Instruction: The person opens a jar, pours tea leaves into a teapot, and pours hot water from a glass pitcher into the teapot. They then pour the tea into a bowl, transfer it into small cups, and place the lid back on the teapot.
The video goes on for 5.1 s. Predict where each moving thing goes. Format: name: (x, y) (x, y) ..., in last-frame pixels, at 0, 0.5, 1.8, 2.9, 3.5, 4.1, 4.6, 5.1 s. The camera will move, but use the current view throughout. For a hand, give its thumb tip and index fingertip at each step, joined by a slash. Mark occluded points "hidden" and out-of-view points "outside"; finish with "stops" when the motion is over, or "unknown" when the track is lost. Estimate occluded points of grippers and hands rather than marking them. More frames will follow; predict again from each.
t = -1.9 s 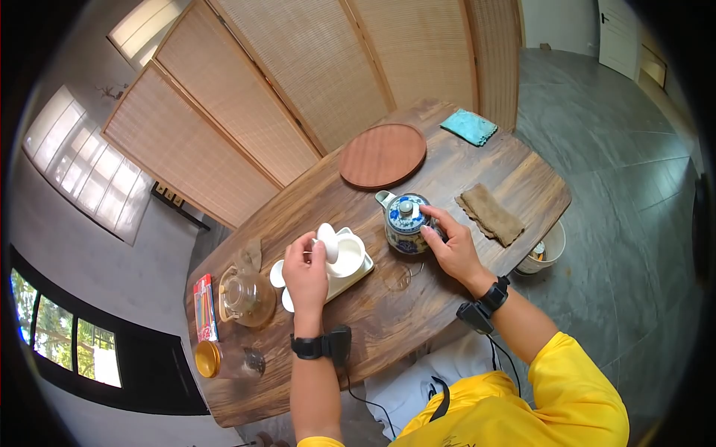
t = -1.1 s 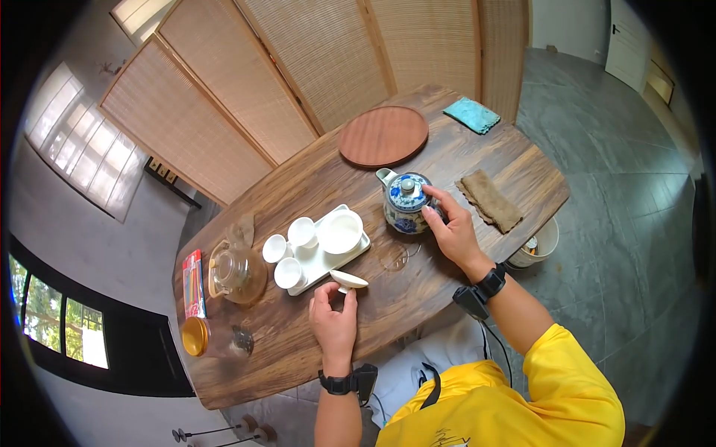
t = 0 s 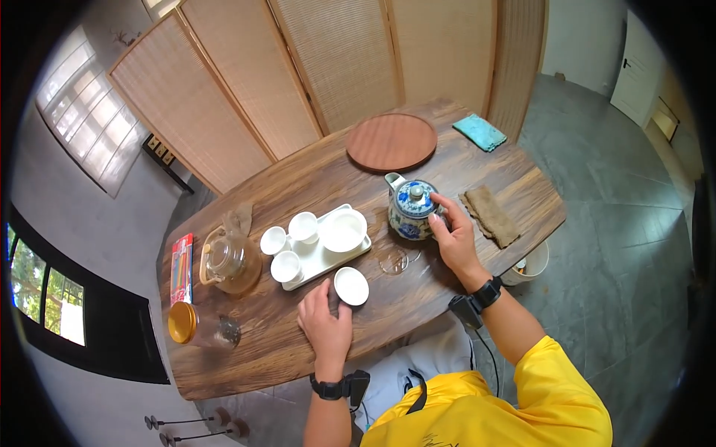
blue and white porcelain teapot: (414, 210) (417, 214) (376, 214) (370, 212) (369, 212) (379, 214) (381, 214) (372, 212)
left hand: (342, 304)/(328, 282) (381, 289)/(372, 265) (410, 245)/(373, 205) (406, 245)/(358, 202) stops
right hand: (432, 218)/(431, 198) (441, 213)/(438, 194) (406, 197)/(389, 189) (388, 189)/(373, 182) (385, 191)/(369, 184) (379, 194)/(368, 187) stops

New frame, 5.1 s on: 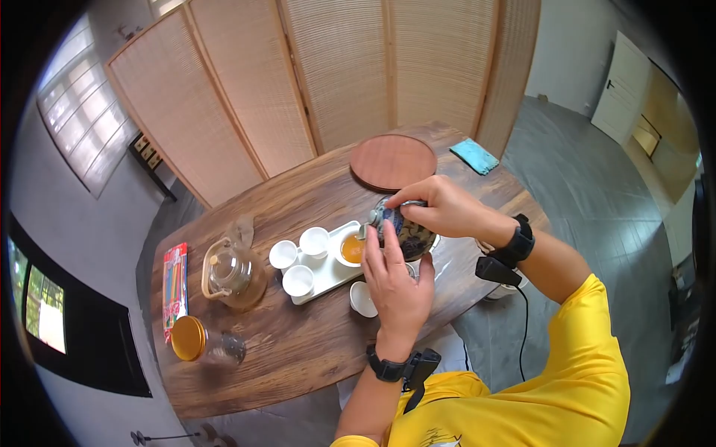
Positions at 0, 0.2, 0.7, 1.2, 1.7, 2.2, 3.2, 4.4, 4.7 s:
blue and white porcelain teapot: (404, 228) (402, 228) (400, 228) (410, 209) (427, 216) (421, 223) stops
white gaiwan lid: (362, 298) (362, 298) (362, 298) (362, 298) (362, 298) (362, 298) (362, 299) (353, 246) (348, 245)
left hand: (423, 258)/(385, 222) (425, 259)/(385, 223) (420, 254)/(386, 216) (421, 232)/(408, 200) (450, 238)/(436, 213) (437, 266)/(434, 245) (376, 314)/(346, 280) (378, 318)/(359, 299) (376, 321)/(363, 305)
right hand: (408, 211)/(391, 206) (407, 211)/(391, 204) (406, 206)/(391, 203) (429, 199)/(415, 190) (446, 223)/(443, 207) (440, 233)/(440, 216) (411, 302)/(407, 288) (358, 243)/(357, 229) (349, 245)/(347, 233)

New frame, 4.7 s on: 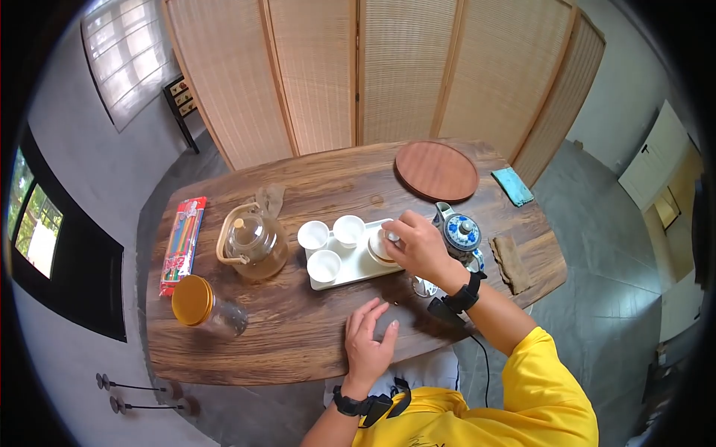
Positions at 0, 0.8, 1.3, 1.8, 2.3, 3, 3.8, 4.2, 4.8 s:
white gaiwan lid: (385, 242) (384, 245) (387, 244) (388, 245) (398, 245) (393, 243) (391, 242) (384, 226) (365, 214)
white gaiwan bowl: (380, 247) (380, 247) (380, 247) (380, 247) (380, 247) (383, 247) (388, 246) (382, 228) (364, 215)
left hand: (394, 324)/(386, 306) (385, 324)/(385, 312) (377, 321)/(380, 309) (380, 322)/(383, 311) (379, 323)/(382, 313) (382, 322)/(383, 312) (398, 306)/(393, 284) (428, 270)/(404, 241) (417, 248)/(380, 222)
right hand: (387, 243)/(387, 231) (387, 243)/(386, 230) (389, 243)/(388, 231) (390, 243)/(392, 234) (387, 263)/(398, 239) (385, 268)/(394, 236) (387, 263)/(395, 234) (392, 244)/(392, 222) (374, 226)/(370, 206)

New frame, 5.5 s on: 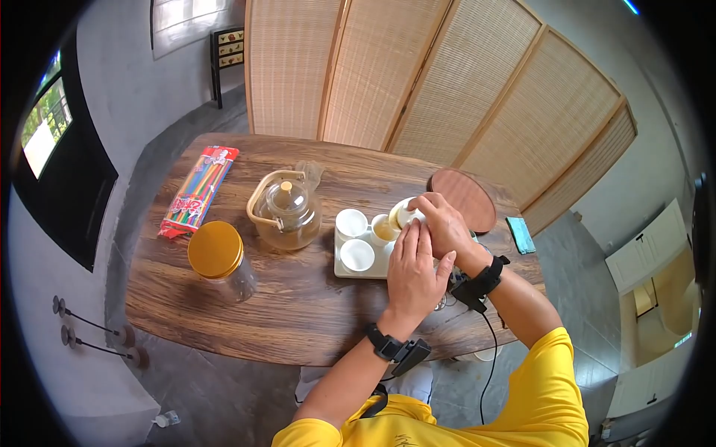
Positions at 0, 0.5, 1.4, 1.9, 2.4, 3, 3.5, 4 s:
white gaiwan lid: (409, 215) (407, 215) (377, 207) (367, 205) (367, 203) (364, 207) (376, 229) (369, 226)
white gaiwan bowl: (403, 217) (400, 217) (371, 207) (362, 205) (363, 204) (358, 208) (370, 230) (366, 226)
left hand: (453, 254)/(422, 221) (450, 252)/(419, 220) (428, 244)/(396, 213) (417, 242)/(380, 210) (416, 240)/(379, 209) (418, 238)/(384, 207) (431, 279)/(394, 242) (421, 292)/(383, 257)
right hand: (415, 228)/(411, 207) (416, 225)/(409, 206) (387, 218)/(380, 197) (374, 219)/(366, 200) (375, 217)/(365, 198) (375, 215)/(369, 194) (384, 244)/(376, 226) (380, 252)/(363, 240)

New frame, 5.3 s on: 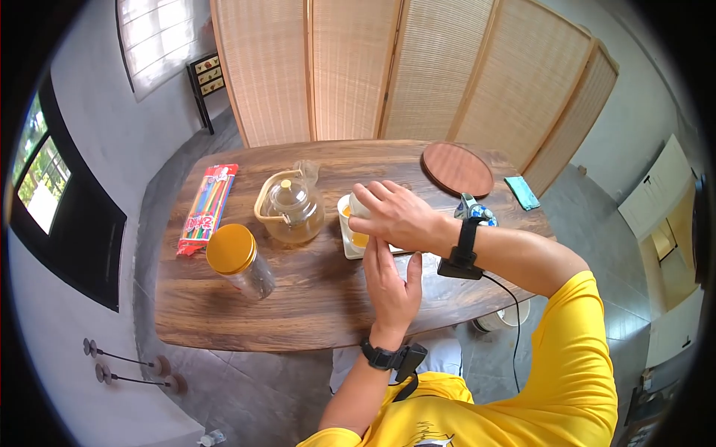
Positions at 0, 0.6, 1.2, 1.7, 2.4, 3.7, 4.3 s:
white gaiwan lid: (360, 206) (396, 204) (428, 203) (425, 223) stops
white gaiwan bowl: (357, 207) (366, 206) (425, 205) (422, 226) stops
left hand: (416, 255)/(378, 230) (412, 255)/(381, 232) (424, 273)/(411, 248) (425, 287)/(419, 266) stops
right hand: (372, 227)/(361, 219) (372, 231)/(360, 219) (419, 221)/(431, 195) (419, 239)/(430, 216) (418, 236)/(432, 216) (424, 225)/(429, 218) (427, 242)/(430, 236)

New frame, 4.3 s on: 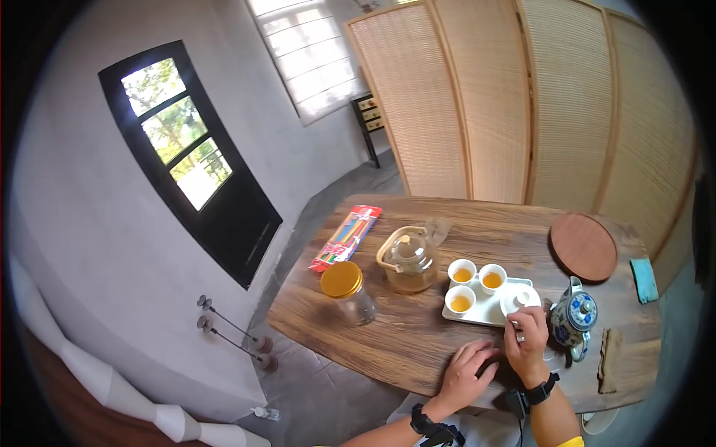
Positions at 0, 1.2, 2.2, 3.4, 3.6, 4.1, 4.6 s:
glass pitcher lid with wooden knob: (408, 247) (408, 247) (408, 247) (408, 247) (410, 246) (410, 243) (420, 299)
small white teacup: (492, 278) (492, 278) (492, 278) (492, 278) (489, 277) (490, 274) (486, 253)
left hand: (495, 365)/(496, 349) (493, 366)/(491, 355) (386, 417)/(390, 411) (408, 255)/(403, 237) (411, 248)/(403, 233) (410, 238)/(405, 231) (417, 297)/(413, 289)
right hand: (510, 323)/(512, 318) (488, 339)/(491, 334) (485, 347)/(488, 342) (492, 289)/(498, 264) (484, 296)/(496, 267) (487, 287)/(498, 269) (481, 265)/(490, 236)

